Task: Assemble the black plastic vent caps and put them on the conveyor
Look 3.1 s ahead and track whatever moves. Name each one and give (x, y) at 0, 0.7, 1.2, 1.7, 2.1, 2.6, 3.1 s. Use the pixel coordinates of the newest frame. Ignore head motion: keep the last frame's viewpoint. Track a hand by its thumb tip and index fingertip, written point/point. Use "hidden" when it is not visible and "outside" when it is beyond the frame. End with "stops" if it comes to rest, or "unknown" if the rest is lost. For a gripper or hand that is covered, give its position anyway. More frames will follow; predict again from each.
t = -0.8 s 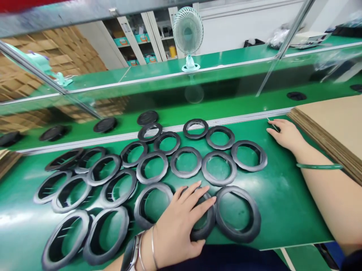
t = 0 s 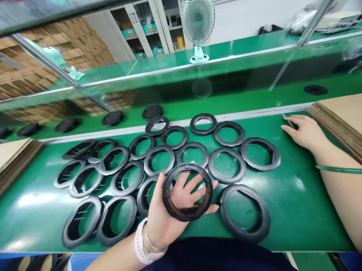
black plastic vent ring: (187, 193) (202, 200) (205, 209) (209, 219) (200, 205) (205, 202) (208, 206)
left hand: (165, 171)/(194, 170) (190, 204)/(202, 180) (203, 203)/(207, 198) (200, 232)/(206, 221) (203, 231)/(208, 227) (205, 217)/(213, 222) (210, 228)/(215, 214)

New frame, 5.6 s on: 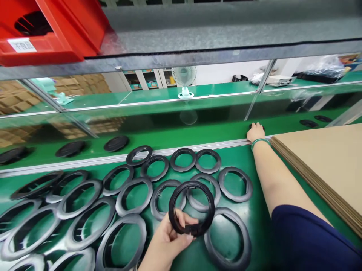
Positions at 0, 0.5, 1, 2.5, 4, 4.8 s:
black plastic vent ring: (192, 209) (193, 212) (190, 207) (195, 210) (194, 212) (195, 223)
black louvered vent disc: (255, 126) (245, 132) (235, 132) (200, 211) (197, 213) (197, 227)
left hand: (195, 232)/(183, 226) (196, 237)/(184, 230) (193, 231)/(184, 219) (202, 236)/(190, 216) (198, 238)/(181, 210) (191, 233)/(184, 213)
right hand: (252, 130)/(252, 125) (243, 131)/(243, 130) (237, 129)/(237, 129) (199, 216)/(199, 216) (206, 197)/(202, 182) (198, 208)/(204, 207)

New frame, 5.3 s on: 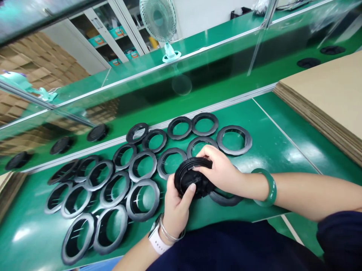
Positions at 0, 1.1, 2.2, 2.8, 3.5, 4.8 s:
black plastic vent ring: (195, 178) (193, 169) (236, 100) (187, 102) stops
black louvered vent disc: (195, 180) (193, 171) (236, 99) (186, 102) stops
black plastic vent ring: (227, 190) (227, 190) (230, 202) (220, 191) (236, 198) (229, 194)
left hand: (191, 183)/(185, 173) (186, 183)/(181, 170) (229, 228)/(227, 208) (216, 215)/(215, 198) (229, 219)/(233, 212) (227, 221)/(225, 217)
right hand: (196, 165)/(200, 163) (195, 173)/(195, 156) (245, 95)/(243, 95) (211, 103)/(208, 97) (227, 115)/(222, 110) (227, 116)/(223, 111)

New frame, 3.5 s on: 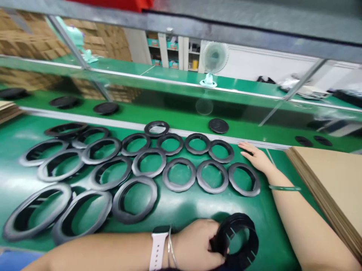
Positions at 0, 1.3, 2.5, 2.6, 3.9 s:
black plastic vent ring: (236, 241) (229, 233) (228, 233) (228, 234) (228, 235)
left hand: (223, 264)/(228, 257) (220, 266)/(217, 259) (221, 266)/(220, 256) (221, 267)/(219, 256) (217, 266)/(222, 255)

